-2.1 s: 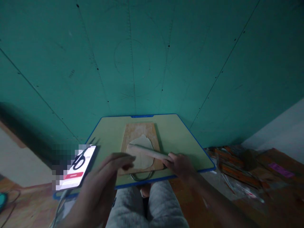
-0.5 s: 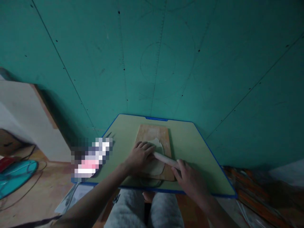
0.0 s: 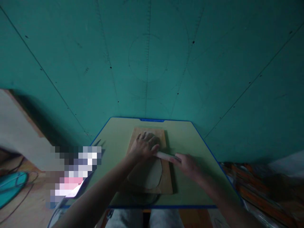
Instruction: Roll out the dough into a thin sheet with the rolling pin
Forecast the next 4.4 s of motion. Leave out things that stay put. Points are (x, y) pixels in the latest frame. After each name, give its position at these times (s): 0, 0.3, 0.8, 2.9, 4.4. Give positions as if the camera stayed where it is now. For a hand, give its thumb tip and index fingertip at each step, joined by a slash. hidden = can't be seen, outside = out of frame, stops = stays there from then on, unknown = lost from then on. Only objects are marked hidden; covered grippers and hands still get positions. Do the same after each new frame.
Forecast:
wooden rolling pin: (162, 156) (163, 150) (160, 165) (159, 170) (159, 164)
left hand: (157, 146)/(157, 138) (156, 139)/(155, 134) (149, 159)/(149, 149) (154, 184)/(143, 161) (145, 153)/(146, 145)
right hand: (170, 157)/(175, 164) (177, 151)/(173, 149) (170, 170)/(177, 174) (173, 161)/(172, 161) (164, 173)/(170, 161)

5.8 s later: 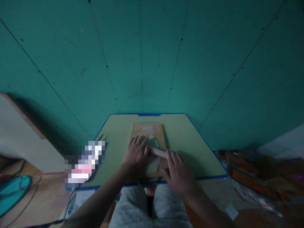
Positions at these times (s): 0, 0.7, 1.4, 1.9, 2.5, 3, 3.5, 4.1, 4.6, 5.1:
wooden rolling pin: (158, 152) (160, 163) (148, 162) (157, 163) (153, 161) (157, 159) (159, 163) (145, 157) (145, 156) (141, 163)
left hand: (147, 146)/(148, 139) (168, 139)/(168, 135) (153, 140)/(156, 136) (171, 139)/(171, 136) (151, 140)/(157, 134) (158, 139)/(162, 132) (160, 139)/(163, 136) (140, 140)/(142, 141) (140, 183)/(139, 176) (125, 199)/(132, 178)
right hand: (163, 167)/(166, 151) (165, 189)/(158, 171) (127, 206)/(134, 199) (136, 191)/(134, 196) (138, 208)/(146, 205) (142, 200)/(150, 199) unknown

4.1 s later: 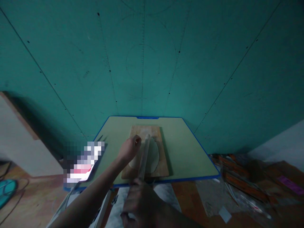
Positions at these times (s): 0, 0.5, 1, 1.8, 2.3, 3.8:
wooden rolling pin: (144, 158) (144, 157) (139, 164) (145, 173) (149, 182) (154, 155)
left hand: (139, 141)/(141, 142) (139, 183)/(138, 177) (124, 199)/(130, 178) (131, 194)/(142, 169) unknown
right hand: (122, 217)/(128, 215) (145, 182)/(142, 186) (151, 141)/(148, 139) (143, 161)/(137, 154) (161, 176)/(155, 168) (169, 152)/(169, 154)

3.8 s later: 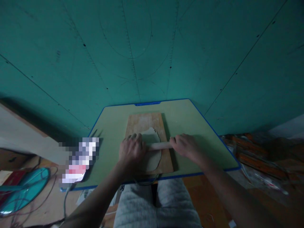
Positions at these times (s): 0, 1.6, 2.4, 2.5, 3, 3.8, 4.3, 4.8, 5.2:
wooden rolling pin: (156, 146) (184, 130) (170, 138) (154, 139) (146, 142) (146, 146) stops
flat sheet of dough: (148, 151) (148, 148) (142, 149) stops
left hand: (142, 140)/(140, 142) (149, 157)/(151, 147) (131, 139)/(132, 136) (123, 132)/(125, 133) (125, 141)/(127, 142) (125, 146)/(125, 148) (125, 144)/(125, 146) (123, 149)/(124, 150) (123, 144)/(122, 146)
right hand: (173, 141)/(174, 143) (198, 137)/(194, 147) (187, 139)/(185, 144) (172, 133)/(174, 140) (166, 136)/(170, 139) (166, 139)/(170, 144) (166, 143)/(170, 149) (186, 129)/(174, 132) (209, 128)/(174, 127)

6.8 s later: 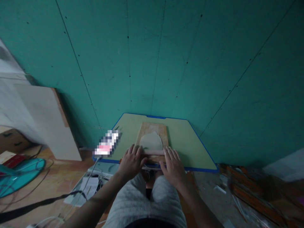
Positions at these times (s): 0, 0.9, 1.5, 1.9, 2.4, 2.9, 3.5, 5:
wooden rolling pin: (152, 153) (150, 155) (149, 152) (149, 151) (150, 153) (159, 144) (169, 141) (163, 120)
left hand: (146, 158)/(143, 148) (146, 164)/(142, 148) (146, 165)/(150, 162) (148, 175)/(152, 171) (151, 177)/(155, 174) (152, 170)/(157, 160) (158, 170)/(161, 164) unknown
right hand: (162, 161)/(163, 149) (159, 162)/(160, 146) (159, 163)/(160, 146) (159, 164)/(160, 146) (163, 155)/(160, 147) (170, 150)/(167, 146) (177, 149)/(176, 146) (156, 107)/(159, 116)

